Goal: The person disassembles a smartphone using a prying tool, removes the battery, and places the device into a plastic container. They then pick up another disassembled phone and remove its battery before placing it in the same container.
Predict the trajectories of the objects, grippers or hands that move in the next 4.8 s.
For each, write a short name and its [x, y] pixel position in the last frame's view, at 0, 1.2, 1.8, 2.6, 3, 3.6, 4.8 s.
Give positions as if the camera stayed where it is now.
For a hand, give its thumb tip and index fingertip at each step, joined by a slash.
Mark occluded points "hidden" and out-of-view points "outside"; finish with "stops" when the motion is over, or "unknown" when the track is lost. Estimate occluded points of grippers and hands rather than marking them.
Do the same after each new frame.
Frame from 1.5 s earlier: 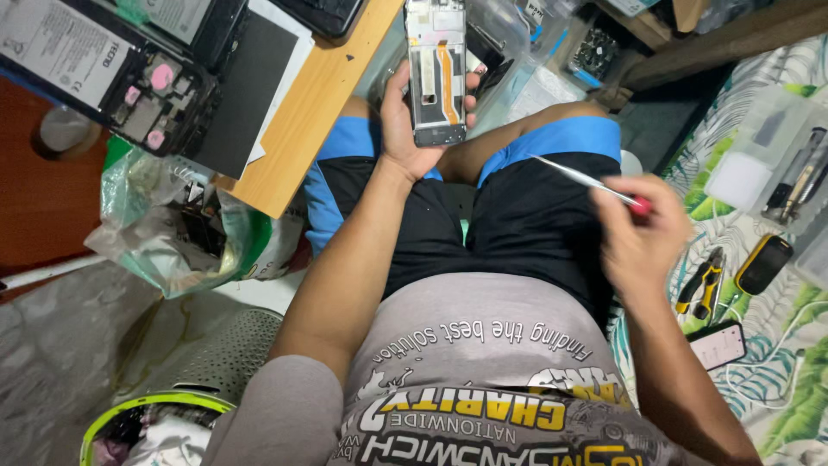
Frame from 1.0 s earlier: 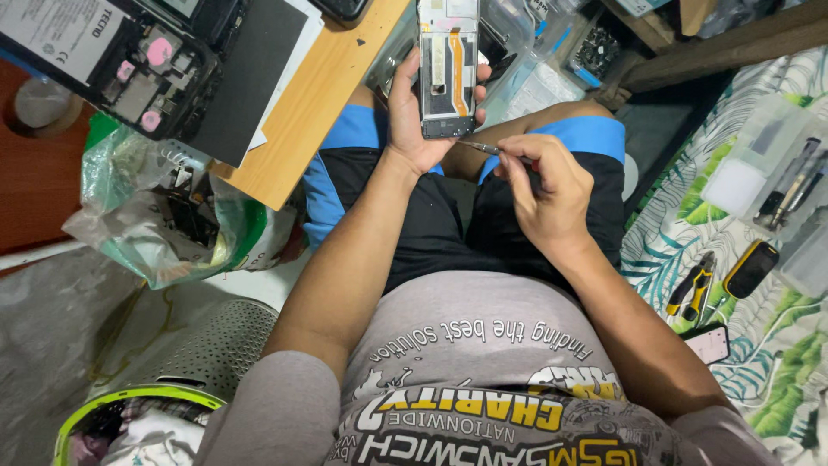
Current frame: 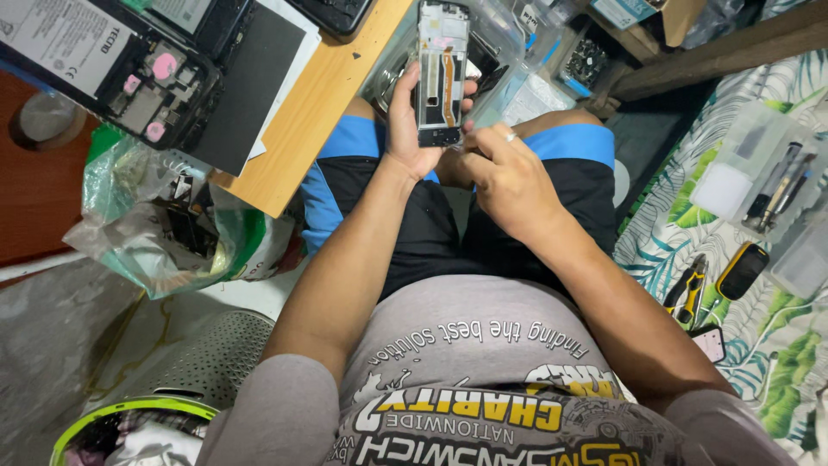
slim metal screwdriver with red cap: [476, 150] [478, 147] [484, 150] [482, 145] [472, 142] [506, 128] outside
left hand: [409, 67]/[454, 67] [402, 64]/[450, 65] [403, 65]/[452, 60] [403, 60]/[448, 51] [398, 63]/[448, 56] [392, 63]/[445, 54] [402, 64]/[439, 56]
right hand: [475, 172]/[467, 167] [478, 154]/[469, 134] [487, 156]/[486, 145] [474, 156]/[482, 138] [478, 144]/[476, 131] [492, 131]/[499, 123] outside

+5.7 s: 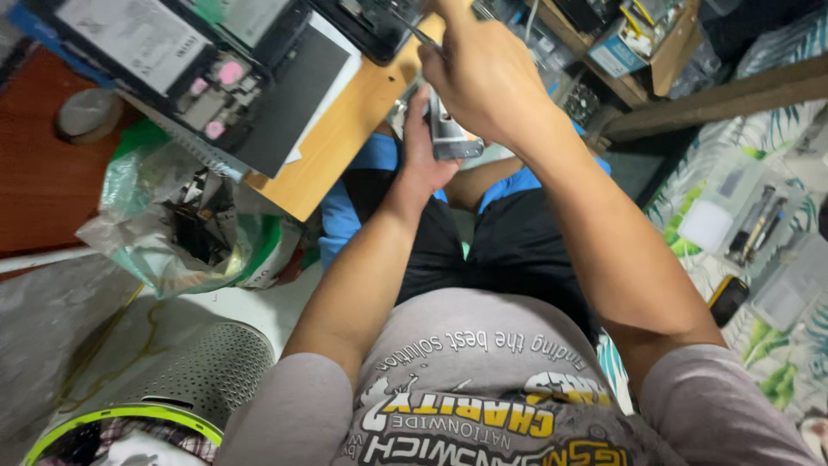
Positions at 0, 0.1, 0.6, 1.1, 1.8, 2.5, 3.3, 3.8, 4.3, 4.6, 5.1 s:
slim metal screwdriver with red cap: [430, 41] [460, 69] [510, 173] [507, 177] [486, 161] [487, 158] [495, 161] [516, 155] [509, 164] [495, 158] [495, 159]
left hand: [424, 85]/[453, 86] [417, 84]/[456, 83] [417, 85]/[467, 83] [419, 87]/[472, 87] [418, 90]/[465, 91] stops
right hand: [427, 50]/[431, 3] [459, 84]/[471, 75] [507, 175]/[509, 162] [497, 177]/[498, 166] [486, 158]/[508, 166] [482, 159]/[486, 149] [488, 174]/[488, 149] [501, 156]/[508, 148] [502, 167]/[503, 160] [491, 155]/[503, 157] [492, 165]/[484, 153]

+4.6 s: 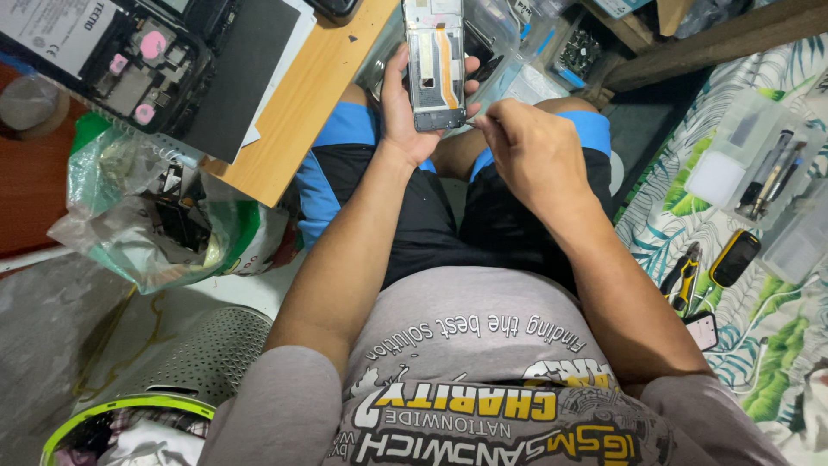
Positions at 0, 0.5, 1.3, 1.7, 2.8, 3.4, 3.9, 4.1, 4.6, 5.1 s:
slim metal screwdriver with red cap: [484, 124] [482, 125] [503, 123] [503, 117] [490, 117] [498, 113] [505, 104] [492, 117] [479, 102] [478, 99]
right hand: [479, 121]/[493, 122] [480, 132]/[470, 118] [488, 127]/[491, 116] [496, 123]/[497, 112] [479, 129]/[482, 109] [488, 119]/[487, 106] [511, 101]/[534, 102] [493, 127]/[498, 102] [458, 110]/[468, 105] [463, 107]/[478, 110]

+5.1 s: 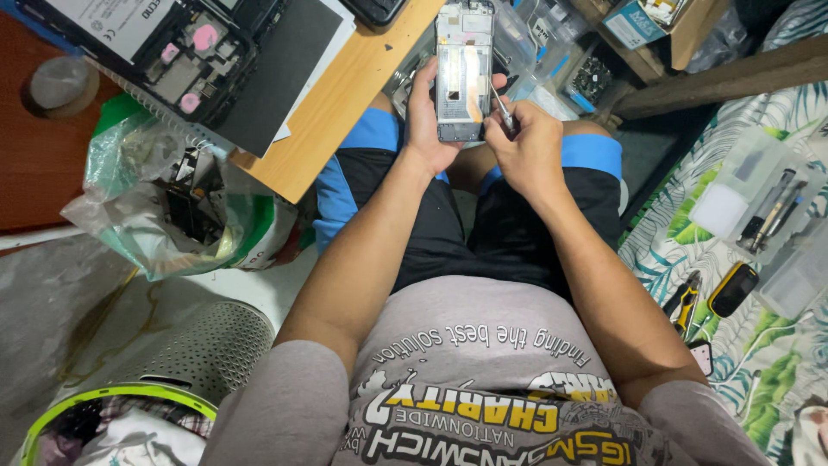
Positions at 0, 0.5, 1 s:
opened smartphone frame with orange flex cable: [463, 71] [460, 71] [459, 88]
slim metal screwdriver with red cap: [505, 114] [475, 40] hidden
left hand: [431, 59]/[482, 55] [432, 61]/[474, 62] [433, 65]/[464, 65]
right hand: [489, 120]/[503, 125] [463, 52]/[475, 44] outside

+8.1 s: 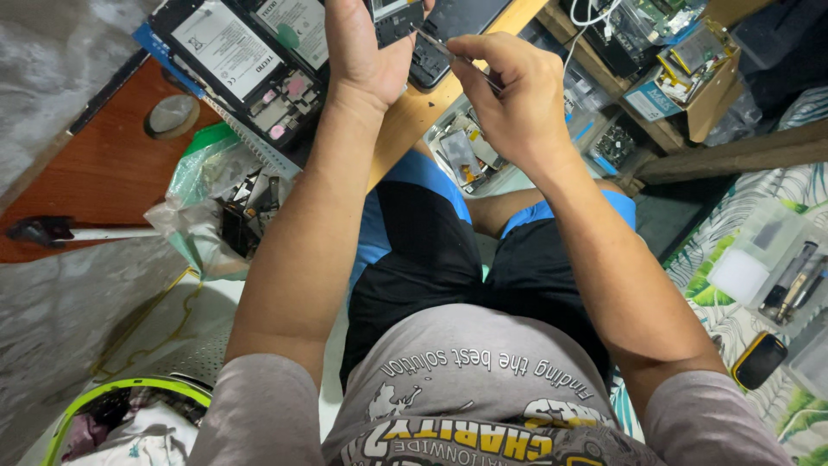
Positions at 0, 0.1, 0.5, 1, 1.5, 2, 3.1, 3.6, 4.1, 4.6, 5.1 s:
opened smartphone frame with orange flex cable: hidden hidden [397, 12] [401, 12] [396, 10] hidden hidden hidden [388, 19] [403, 33] [421, 75]
slim metal screwdriver with red cap: [466, 61] [465, 60] [464, 63] [454, 48] [466, 55] [476, 58] [437, 59] [470, 45] [463, 79] [459, 76] [473, 133]
right hand: [458, 63]/[457, 46] [459, 64]/[458, 45] [457, 68]/[454, 50] [450, 45]/[460, 16] [442, 64]/[456, 28] [461, 60]/[468, 35] [439, 71]/[444, 48] [464, 56]/[469, 42] [460, 95]/[458, 76] [427, 93]/[442, 71] [445, 162]/[461, 128]

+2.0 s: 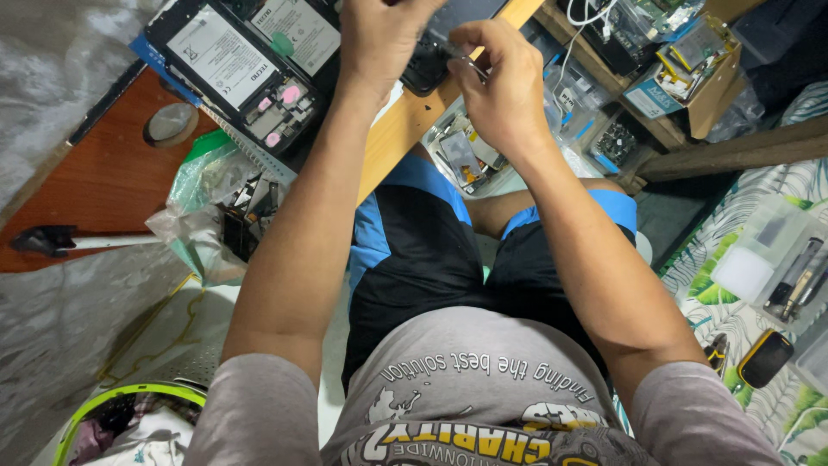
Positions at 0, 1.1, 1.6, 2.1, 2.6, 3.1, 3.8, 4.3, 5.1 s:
opened smartphone frame with orange flex cable: hidden hidden hidden [381, 25] [395, 39] [413, 81] [482, 151] [481, 149] [471, 163]
slim metal screwdriver with red cap: [468, 62] [430, 64] [462, 50] [456, 83] [451, 80] [466, 137] [506, 202] [505, 203] [488, 205]
right hand: [454, 65]/[460, 40] [432, 76]/[436, 53] [457, 60]/[461, 47] [454, 99]/[451, 80] [421, 98]/[435, 76] [439, 166]/[454, 132] [479, 230]/[501, 208] [480, 229]/[499, 204] [474, 234]/[493, 218]

